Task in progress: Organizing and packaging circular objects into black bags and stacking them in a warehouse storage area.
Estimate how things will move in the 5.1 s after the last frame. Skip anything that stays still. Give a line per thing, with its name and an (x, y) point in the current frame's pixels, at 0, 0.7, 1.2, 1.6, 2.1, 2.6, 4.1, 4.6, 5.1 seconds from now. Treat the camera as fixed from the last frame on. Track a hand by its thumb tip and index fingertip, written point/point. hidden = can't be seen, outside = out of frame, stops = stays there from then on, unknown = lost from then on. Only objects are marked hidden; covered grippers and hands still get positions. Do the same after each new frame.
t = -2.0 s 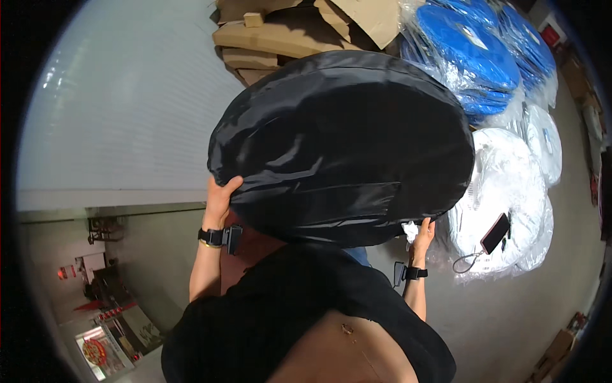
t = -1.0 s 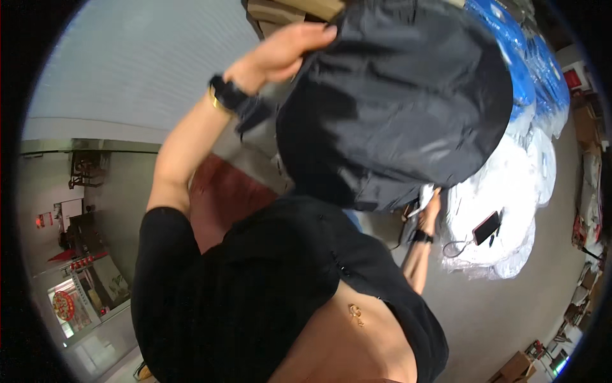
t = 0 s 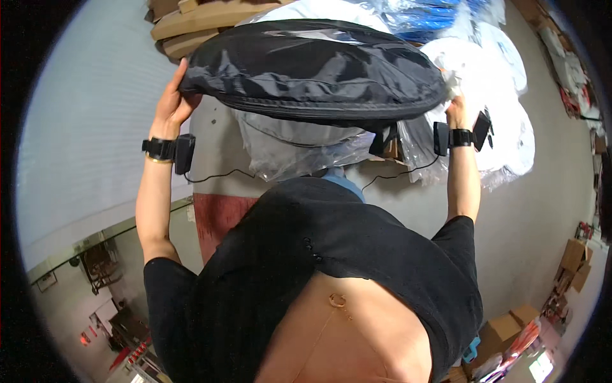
round black zippered bag: (314, 74) (322, 79) (323, 81) (323, 87) (316, 99) (318, 102) (302, 99) (311, 70) (342, 52)
crumpled white tissue: (453, 81) (441, 92) (447, 90) (426, 110) (402, 140) (402, 150) hidden hidden hidden
left hand: (181, 64)/(201, 56) (187, 88)/(201, 82) (195, 96)/(206, 93) (205, 112)/(217, 109) (206, 127)/(217, 129) (211, 133)/(222, 136) (193, 125)/(214, 121) (275, 78)/(273, 64) (330, 102)/(312, 73)
right hand: (448, 80)/(440, 68) (440, 72)/(427, 63) (442, 70)/(430, 61) (410, 78)/(400, 80) (393, 107)/(382, 97) (390, 119)/(381, 107) (416, 91)/(405, 94) (392, 100)/(398, 95) (400, 98)/(399, 97)

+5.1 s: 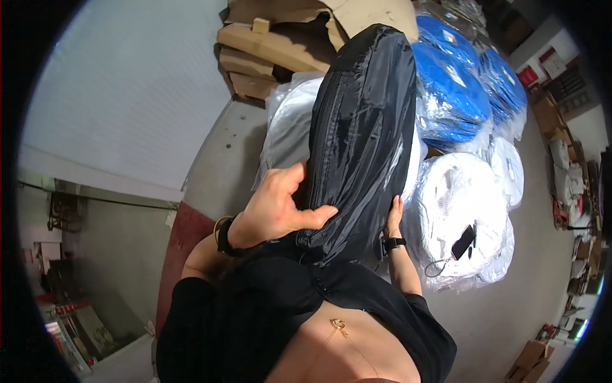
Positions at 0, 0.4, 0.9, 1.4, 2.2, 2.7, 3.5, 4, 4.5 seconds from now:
round black zippered bag: (361, 144) (367, 143) (377, 141) (416, 121) (363, 195) (349, 206) (345, 197) (376, 171) (365, 139)
left hand: (334, 212)/(329, 178) (333, 225)/(332, 188) (323, 235)/(329, 196) (305, 139)/(304, 120) (282, 185)/(285, 176) (245, 191)/(250, 177) (223, 169)/(228, 159) (229, 144)/(219, 96) (304, 140)/(283, 51)
right hand: (397, 196)/(396, 193) (402, 196)/(391, 191) (412, 194)/(396, 186) (429, 158)/(421, 146) (455, 192)/(443, 181) (446, 200)/(436, 189) (452, 185)/(444, 181) (432, 180)/(422, 167) (392, 165)/(392, 162)

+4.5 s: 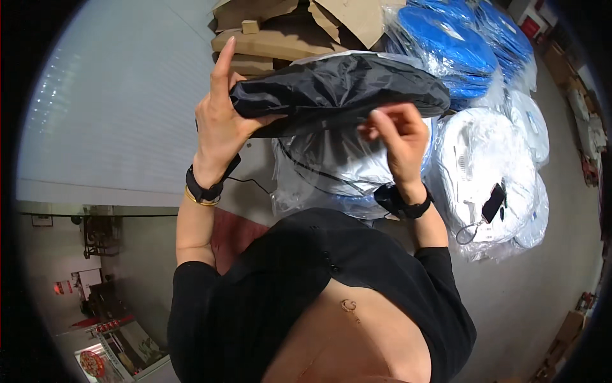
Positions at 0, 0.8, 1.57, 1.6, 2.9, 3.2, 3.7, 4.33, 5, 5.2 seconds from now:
round black zippered bag: (337, 94) (324, 95) (302, 137) (302, 139) (310, 87) (320, 93) (316, 91) (293, 88) (315, 68) (314, 71)
left hand: (281, 110)/(233, 40) (249, 105)/(210, 52) (193, 146)/(183, 140) (192, 149)/(183, 144) (257, 97)/(234, 78) (246, 100)/(222, 90) (219, 97)/(202, 90) (177, 100)/(170, 90) (231, 68)/(192, 31) (265, 70)/(248, 45)
right hand: (376, 115)/(377, 113) (414, 107)/(423, 93) (391, 129)/(395, 113) (390, 130)/(394, 114) (375, 76)/(386, 43) (400, 93)/(413, 67) (402, 107)/(412, 85) (377, 106)/(389, 90) (384, 65)/(403, 35) (374, 71)/(389, 32)

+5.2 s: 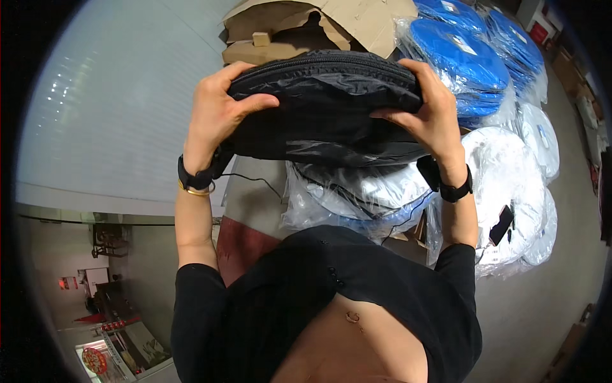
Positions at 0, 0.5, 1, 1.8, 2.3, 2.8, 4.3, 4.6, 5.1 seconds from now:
round black zippered bag: (325, 108) (325, 117) (313, 127) (252, 165) (256, 209) (240, 134) (314, 122) (314, 118) (309, 114)
left hand: (275, 105)/(257, 75) (243, 117)/(221, 102) (216, 139)/(193, 121) (154, 186)/(152, 178) (172, 231)/(173, 223) (230, 213)/(230, 201) (225, 165)/(208, 147) (223, 161)/(205, 142) (220, 151)/(206, 135)
right hand: (387, 108)/(404, 66) (416, 144)/(422, 113) (403, 153)/(411, 134) (351, 151)/(354, 133) (337, 160)/(337, 148) (289, 35)/(289, 1) (399, 98)/(413, 63) (399, 92)/(414, 59) (415, 73)/(416, 53)

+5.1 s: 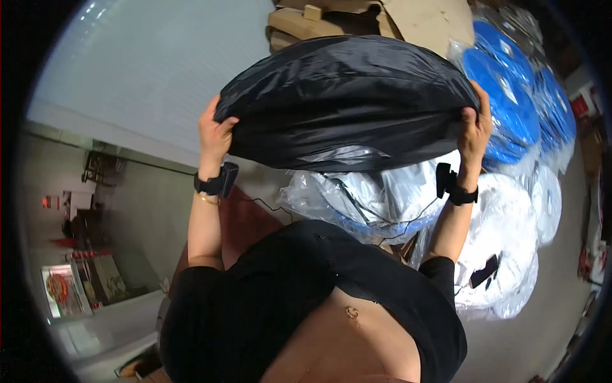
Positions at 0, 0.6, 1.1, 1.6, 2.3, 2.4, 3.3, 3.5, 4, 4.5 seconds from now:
round black zippered bag: (346, 105) (343, 101) (338, 104) (338, 121) (360, 115) (368, 117) (374, 116) (400, 134) (379, 147) (381, 147)
left hand: (240, 114)/(229, 93) (247, 108)/(239, 88) (366, 51)/(354, 39) (401, 83)/(375, 68) (293, 125)/(322, 48) (257, 122)/(261, 65) (324, 1)/outside (403, 47)/(402, 39) (328, 69)/(316, 54) (309, 96)/(308, 108)
right hand: (462, 103)/(468, 84) (483, 97)/(472, 79) (421, 91)/(448, 60) (420, 122)/(432, 117) (433, 119)/(459, 104) (458, 118)/(503, 99) (381, 211)/(392, 198) (391, 211)/(396, 203) (395, 208)/(394, 203) (421, 198)/(434, 206)

